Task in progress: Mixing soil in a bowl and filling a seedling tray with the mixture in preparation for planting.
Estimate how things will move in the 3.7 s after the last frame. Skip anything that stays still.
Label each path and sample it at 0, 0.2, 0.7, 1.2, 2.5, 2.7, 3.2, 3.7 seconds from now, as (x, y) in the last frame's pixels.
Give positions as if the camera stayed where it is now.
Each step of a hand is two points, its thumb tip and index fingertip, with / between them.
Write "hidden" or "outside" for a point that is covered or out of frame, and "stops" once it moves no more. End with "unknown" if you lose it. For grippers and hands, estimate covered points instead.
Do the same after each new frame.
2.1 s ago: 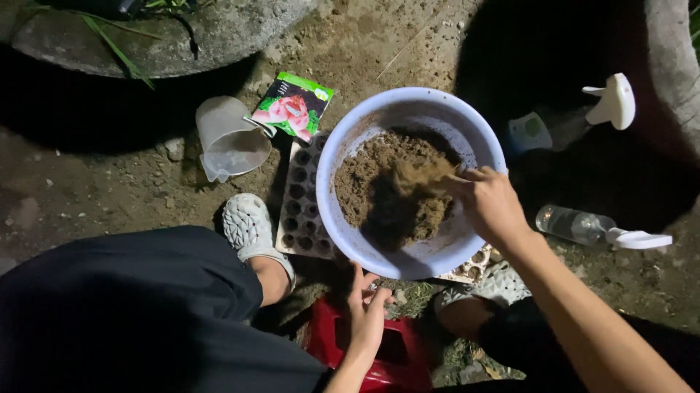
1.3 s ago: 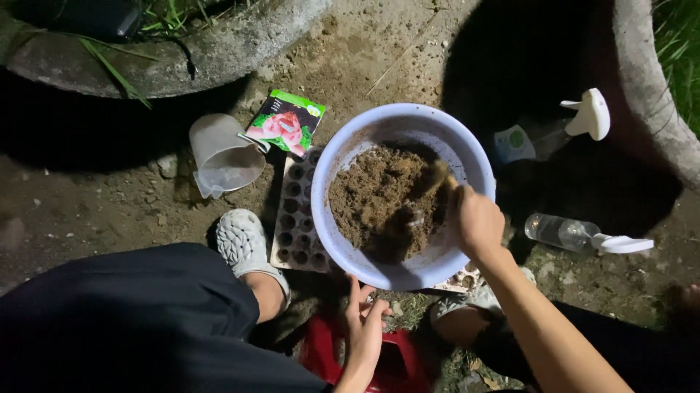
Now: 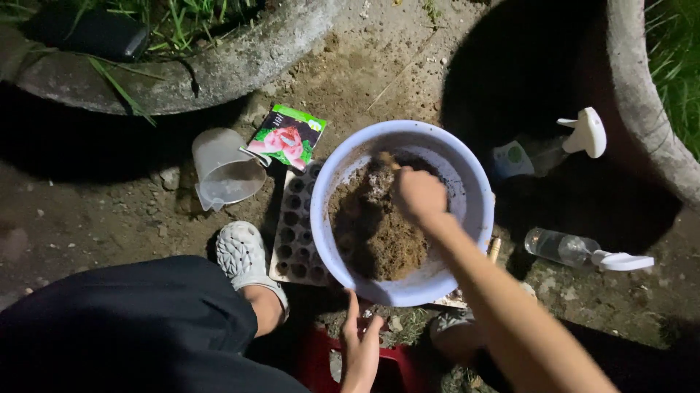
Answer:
small hand rake with wooden handle: (389, 163) (345, 220) (446, 233) (396, 239) (420, 255) (401, 253) (423, 236) (447, 227)
right hand: (400, 179)/(404, 191) (369, 232)/(355, 214) (457, 244)/(474, 265) (399, 236)/(402, 242) (420, 258)/(433, 275) (409, 254)/(415, 261) (432, 234)/(429, 262) (455, 249)/(448, 271)

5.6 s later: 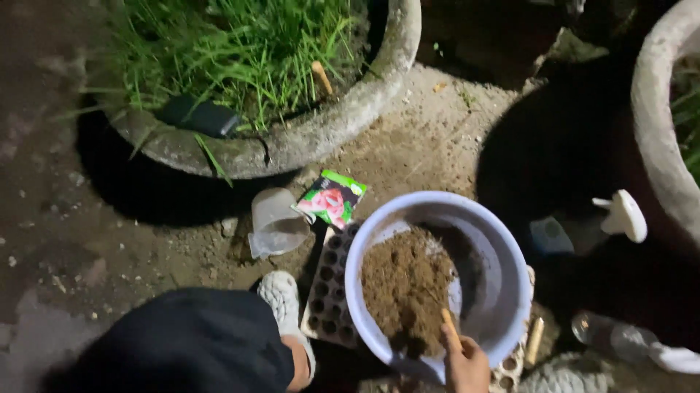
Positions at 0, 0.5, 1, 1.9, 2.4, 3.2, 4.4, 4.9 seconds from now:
small hand rake with wooden handle: (446, 317) (402, 260) (452, 252) (461, 237) (445, 313) (424, 337) (429, 311) (451, 312)
right hand: (444, 326)/(442, 344) (399, 269)/(404, 264) (464, 269)/(466, 266) (473, 253)/(475, 253) (454, 348)/(451, 315) (425, 356)/(429, 341) (432, 313)/(431, 315) (449, 330)/(463, 342)

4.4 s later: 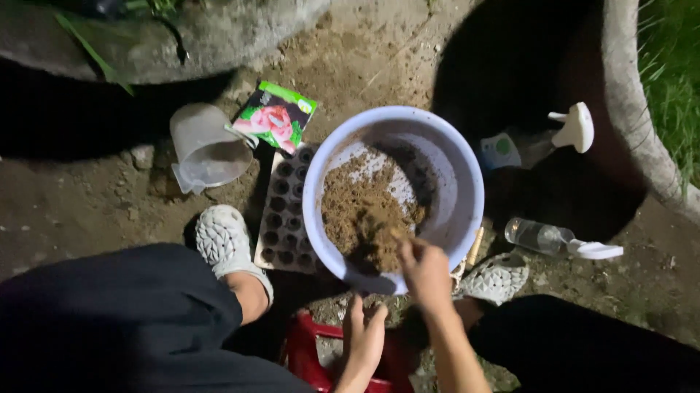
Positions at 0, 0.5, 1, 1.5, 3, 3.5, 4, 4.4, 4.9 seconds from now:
small hand rake with wooden handle: (396, 236) (412, 234) (371, 253) (406, 203) (345, 194) (387, 255) (368, 217) (338, 203) (381, 252)
left hand: (382, 307)/(358, 294) (388, 309)/(355, 291) (370, 326)/(352, 316) (382, 312)/(356, 300) (380, 316)/(359, 296) (388, 307)/(358, 291) (378, 310)/(363, 290) (369, 322)/(361, 297) (382, 311)/(355, 289)
right hand: (400, 238)/(397, 240) (410, 251)/(423, 260) (373, 256)/(373, 280) (410, 203)/(409, 225) (362, 208)/(357, 200) (411, 278)/(419, 295) (383, 225)/(394, 247) (337, 201)/(355, 231) (414, 271)/(418, 282)

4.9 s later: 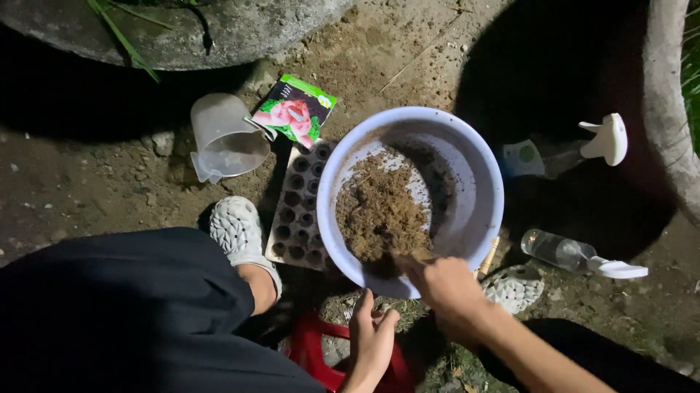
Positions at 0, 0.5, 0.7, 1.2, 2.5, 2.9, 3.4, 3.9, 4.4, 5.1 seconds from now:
small hand rake with wooden handle: (396, 255) (384, 233) (426, 208) (425, 217) (307, 202) (375, 177) (393, 229) (410, 165) (404, 246) (392, 217)
left hand: (394, 316)/(366, 291) (391, 313)/(367, 299) (391, 317)/(367, 301) (396, 315)/(366, 294) (389, 316)/(372, 290) (390, 314)/(373, 296) (397, 311)/(368, 296) (396, 312)/(365, 294) (402, 310)/(369, 288) (388, 310)/(387, 288)
right hand: (429, 277)/(432, 289) (391, 242)/(416, 258) (419, 211)/(438, 222) (429, 220)/(445, 239) (323, 210)/(314, 200) (389, 185)/(381, 192) (399, 250)/(401, 236) (420, 176)/(423, 182) (419, 257)/(426, 258) (417, 237)/(401, 216)

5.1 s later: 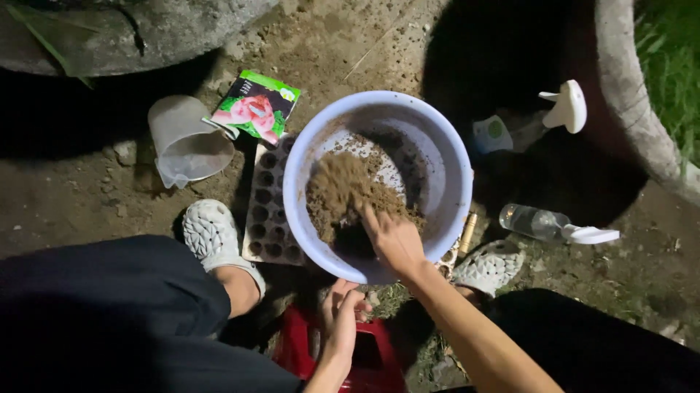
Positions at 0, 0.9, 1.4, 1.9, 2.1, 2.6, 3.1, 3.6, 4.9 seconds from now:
small hand rake with wooden handle: (359, 204) (383, 267) (368, 273) (383, 279) (383, 280) (371, 283) (377, 288) (354, 284) (378, 274)
clear unlabeled spray bottle with white trigger: (549, 225) (549, 225) (549, 225) (573, 212) (529, 246) (460, 320) (442, 323) (380, 365) (383, 342)
left hand: (359, 297)/(359, 275) (390, 281)/(407, 285) (373, 287)/(372, 299) (387, 292)/(386, 308) (388, 291)/(379, 309) (376, 296)/(368, 313) (381, 300)/(373, 319) (360, 298)/(342, 295) (375, 299)/(386, 297)
right hand: (385, 222)/(366, 202) (385, 329)/(385, 278) (555, 225)/(584, 224) (578, 204)/(594, 192) (527, 249)/(515, 209) (429, 310)/(427, 284) (409, 310)/(420, 305) (373, 321)/(377, 331) (399, 288)/(403, 287)

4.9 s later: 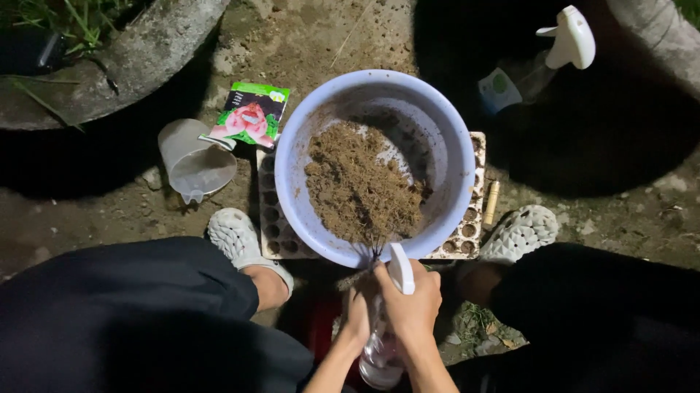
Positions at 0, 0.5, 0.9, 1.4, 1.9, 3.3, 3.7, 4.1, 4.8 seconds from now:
small hand rake with wooden handle: (374, 255) (378, 253) (379, 254) (368, 241) (346, 235) (343, 236) (343, 244) (342, 246) (335, 246)
clear unlabeled spray bottle with white trigger: (388, 322) (381, 320) (383, 316) (376, 301) (376, 301) (367, 310) (376, 307) stops
left hand: (374, 281)/(385, 278) (371, 272)/(382, 287) (369, 278)/(381, 274) (359, 268)/(359, 265) (348, 256)/(361, 251) (334, 248)/(353, 256) (335, 250)/(351, 248) (334, 251)/(344, 262) (337, 256)/(328, 257)
right hand: (381, 268)/(390, 266) (383, 263)/(386, 276) (384, 261)/(386, 264) (366, 254)/(370, 266) (352, 262)/(364, 270) (342, 279)/(345, 274) (354, 269)/(360, 271) (358, 270)/(368, 274) (350, 275)/(358, 271)

